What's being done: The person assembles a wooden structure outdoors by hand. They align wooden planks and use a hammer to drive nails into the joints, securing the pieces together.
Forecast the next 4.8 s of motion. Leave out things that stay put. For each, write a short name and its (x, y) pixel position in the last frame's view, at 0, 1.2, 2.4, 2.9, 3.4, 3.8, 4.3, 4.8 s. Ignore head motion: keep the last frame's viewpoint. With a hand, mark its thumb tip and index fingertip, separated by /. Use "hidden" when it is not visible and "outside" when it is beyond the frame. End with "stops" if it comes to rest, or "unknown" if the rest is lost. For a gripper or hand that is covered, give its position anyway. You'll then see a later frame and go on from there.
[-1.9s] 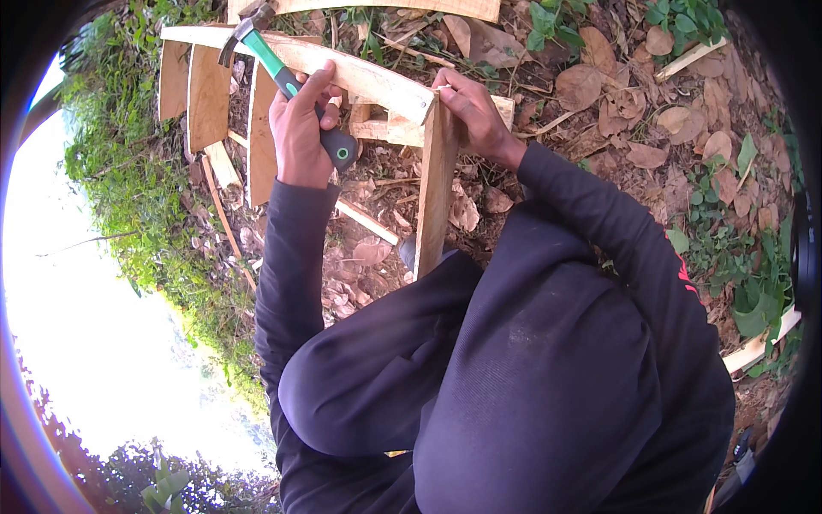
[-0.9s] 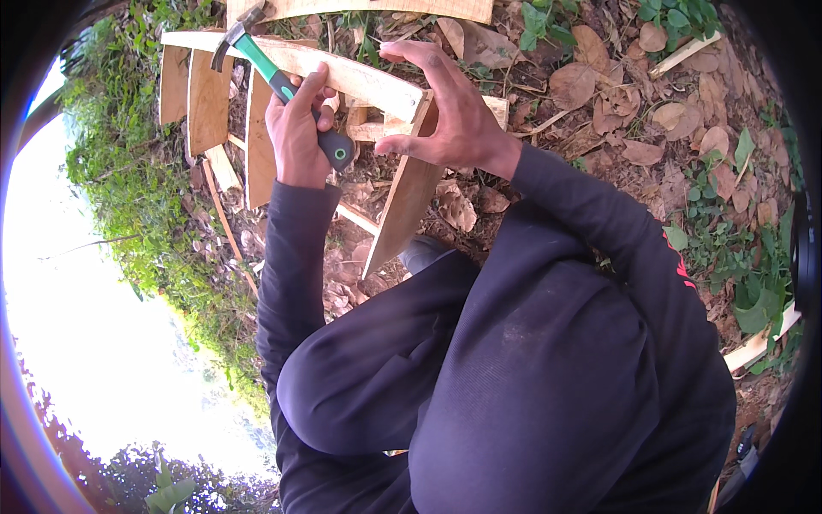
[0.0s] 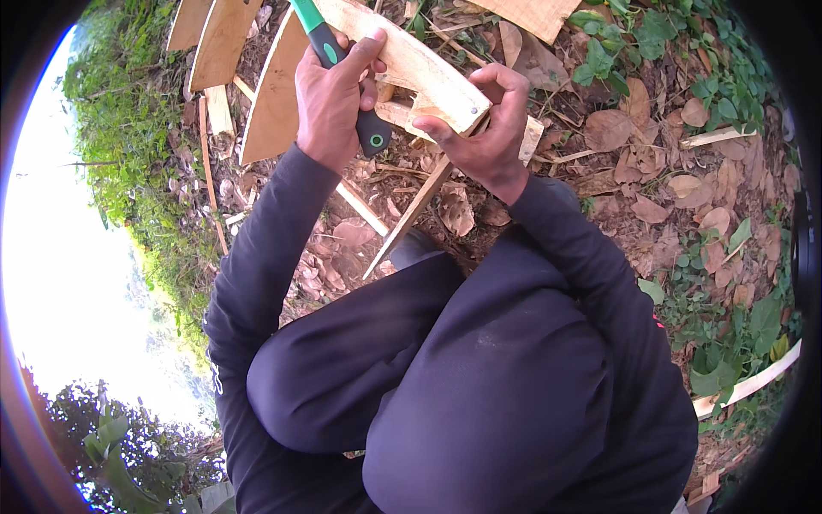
claw hammer with green and black handle: (312, 18) (334, 162) (368, 142) (355, 142) (377, 139) (356, 136) (361, 139) (385, 150)
ribbed wooden boat-like frame: (308, 96) (331, 75) (322, 82) (323, 82) (322, 81) (319, 79) (310, 81) (310, 84)
left hand: (381, 35)/(351, 46) (331, 200)/(323, 193) (355, 193)/(345, 192) (357, 194)/(350, 191) (362, 194)/(351, 197) (361, 193)/(352, 196) (349, 193)/(340, 198) (351, 203)/(348, 184)
right hand: (413, 134)/(474, 71) (430, 122)/(459, 57) (432, 116)/(464, 57) (430, 118)/(461, 56) (432, 116)/(466, 56) (434, 118)/(468, 56) (441, 153)/(481, 84) (436, 165)/(474, 93)

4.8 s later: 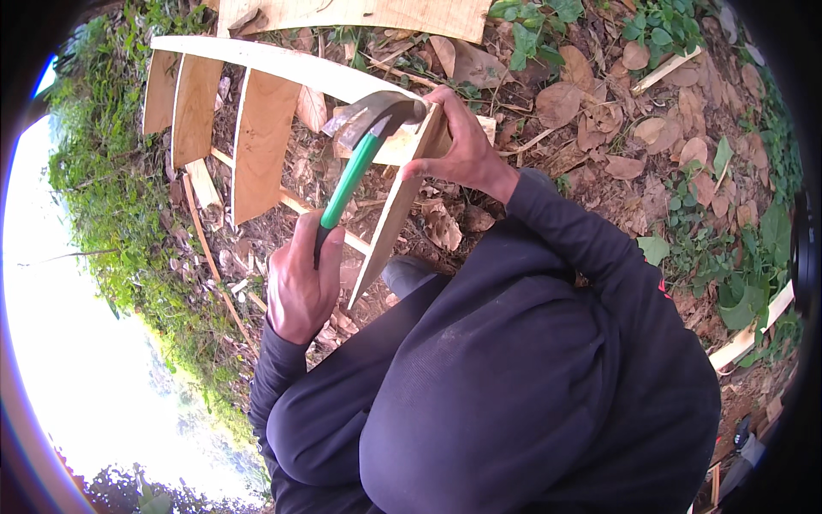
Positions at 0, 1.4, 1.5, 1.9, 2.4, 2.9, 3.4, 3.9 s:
claw hammer with green and black handle: (349, 180) (295, 204) (363, 180) (345, 176) (370, 189) (319, 182) (317, 194) (366, 175)
left hand: (329, 234)/(324, 218) (331, 244)/(324, 227) (350, 239)/(342, 223) (333, 237)/(330, 227) (351, 241)/(344, 225) (320, 244)/(320, 235) (332, 247)/(327, 239) (349, 232)/(336, 237)
right hand: (401, 183)/(419, 109) (402, 179)/(424, 111) (403, 181)/(424, 113) (401, 177)/(438, 84) (400, 173)/(438, 93) (390, 157)/(429, 101) (397, 160)/(433, 104) (398, 157)/(442, 88)

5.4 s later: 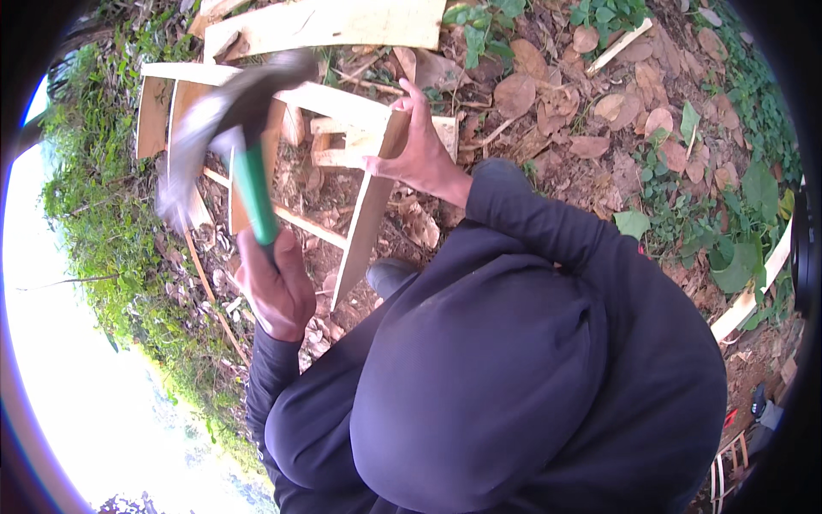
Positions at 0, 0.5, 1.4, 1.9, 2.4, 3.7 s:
claw hammer with green and black handle: (252, 182) (336, 173) (345, 175) (231, 203) (212, 317) (231, 324)
ribbed wooden boat-like frame: (263, 154) (261, 156) (261, 160) (251, 165) (320, 170) (255, 155)
left hand: (306, 222)/(296, 224) (320, 220)/(315, 223) (328, 217)/(319, 224) (252, 248)/(261, 253) (234, 338)/(248, 333) (248, 338)/(265, 329)
right hand: (362, 168)/(406, 88) (358, 169)/(397, 113) (360, 169)/(397, 115) (391, 148)/(390, 120) (445, 122)/(415, 90) (408, 123)/(405, 108)

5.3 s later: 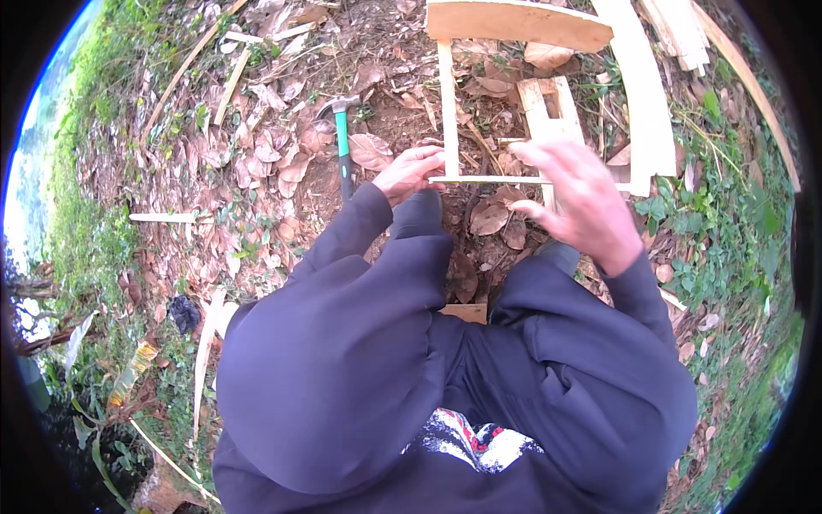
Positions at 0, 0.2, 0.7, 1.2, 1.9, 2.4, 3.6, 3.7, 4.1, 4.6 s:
ribbed wooden boat-like frame: (520, 32) (517, 27) outside outside (617, 65) (646, 85) (618, 72) (617, 72) (615, 76) (619, 85)
left hand: (431, 156)/(443, 158) (439, 157)/(451, 157) (425, 104)/(464, 96) (540, 47)/(566, 30) (621, 211)/(615, 195) (627, 205)/(623, 192) (558, 195)/(568, 192) stops
right hand: (525, 203)/(524, 147) (501, 194)/(489, 162) (572, 157)/(566, 123) (586, 171)/(591, 136) (606, 239)/(612, 223) (610, 237)/(614, 226) (618, 240)/(631, 214) (616, 241)/(630, 214) (617, 241)/(629, 219) (612, 239)/(625, 213)

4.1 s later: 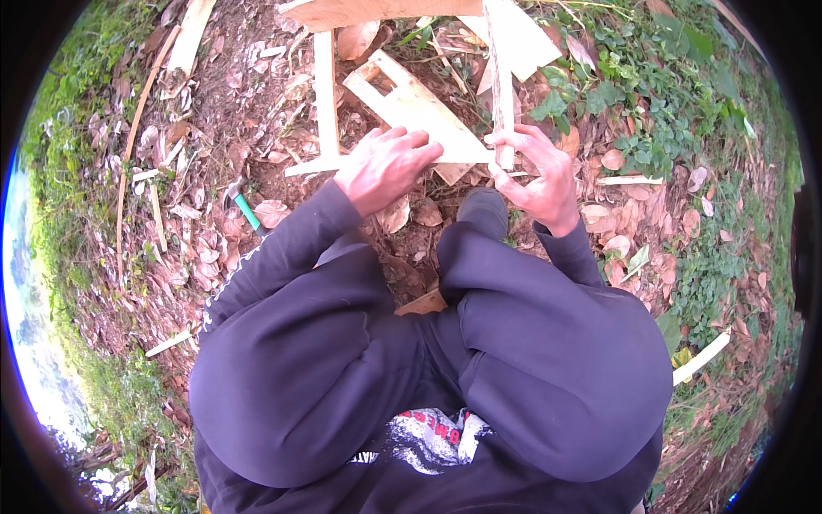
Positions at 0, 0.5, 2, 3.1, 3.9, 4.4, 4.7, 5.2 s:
ribbed wooden boat-like frame: (396, 19) (407, 24) (414, 44) (399, 12) (402, 14) (404, 23) stops
left hand: (422, 165)/(431, 153) (422, 163)/(426, 152) (421, 165)/(425, 155) (349, 71)/(347, 67) (365, 96)/(361, 97) (372, 89)/(369, 95) stops
right hand: (501, 167)/(497, 138) (500, 168)/(496, 135) (507, 166)/(500, 134) (516, 177)/(506, 143) (517, 188)/(503, 155) stops

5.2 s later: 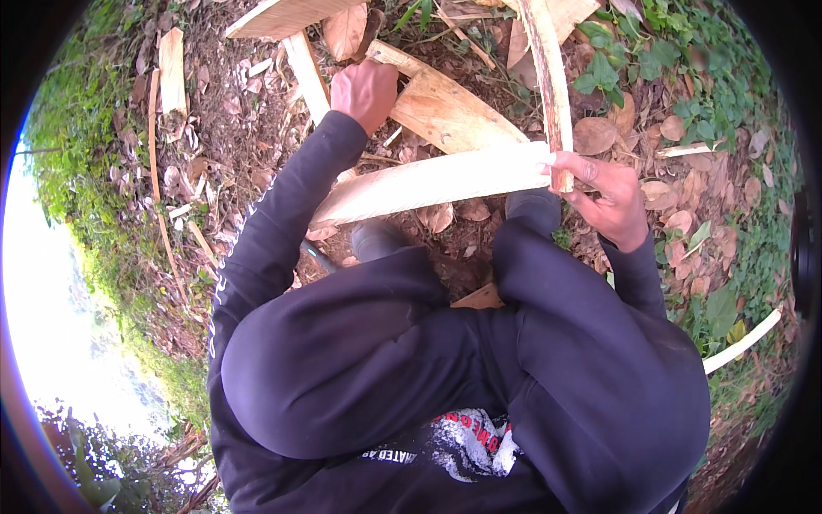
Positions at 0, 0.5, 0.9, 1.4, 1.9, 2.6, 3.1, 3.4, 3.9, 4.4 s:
ribbed wooden boat-like frame: (389, 13) (386, 2) outside outside outside (389, 1) outside outside stops
left hand: (381, 80)/(379, 89) (365, 73)/(361, 65) (379, 93)/(385, 90) (376, 111)/(376, 106) (376, 113)/(376, 108) (377, 109)/(374, 107) (376, 98)/(374, 100) (371, 97)/(375, 95) (378, 98)/(384, 91) (376, 101)/(384, 92)

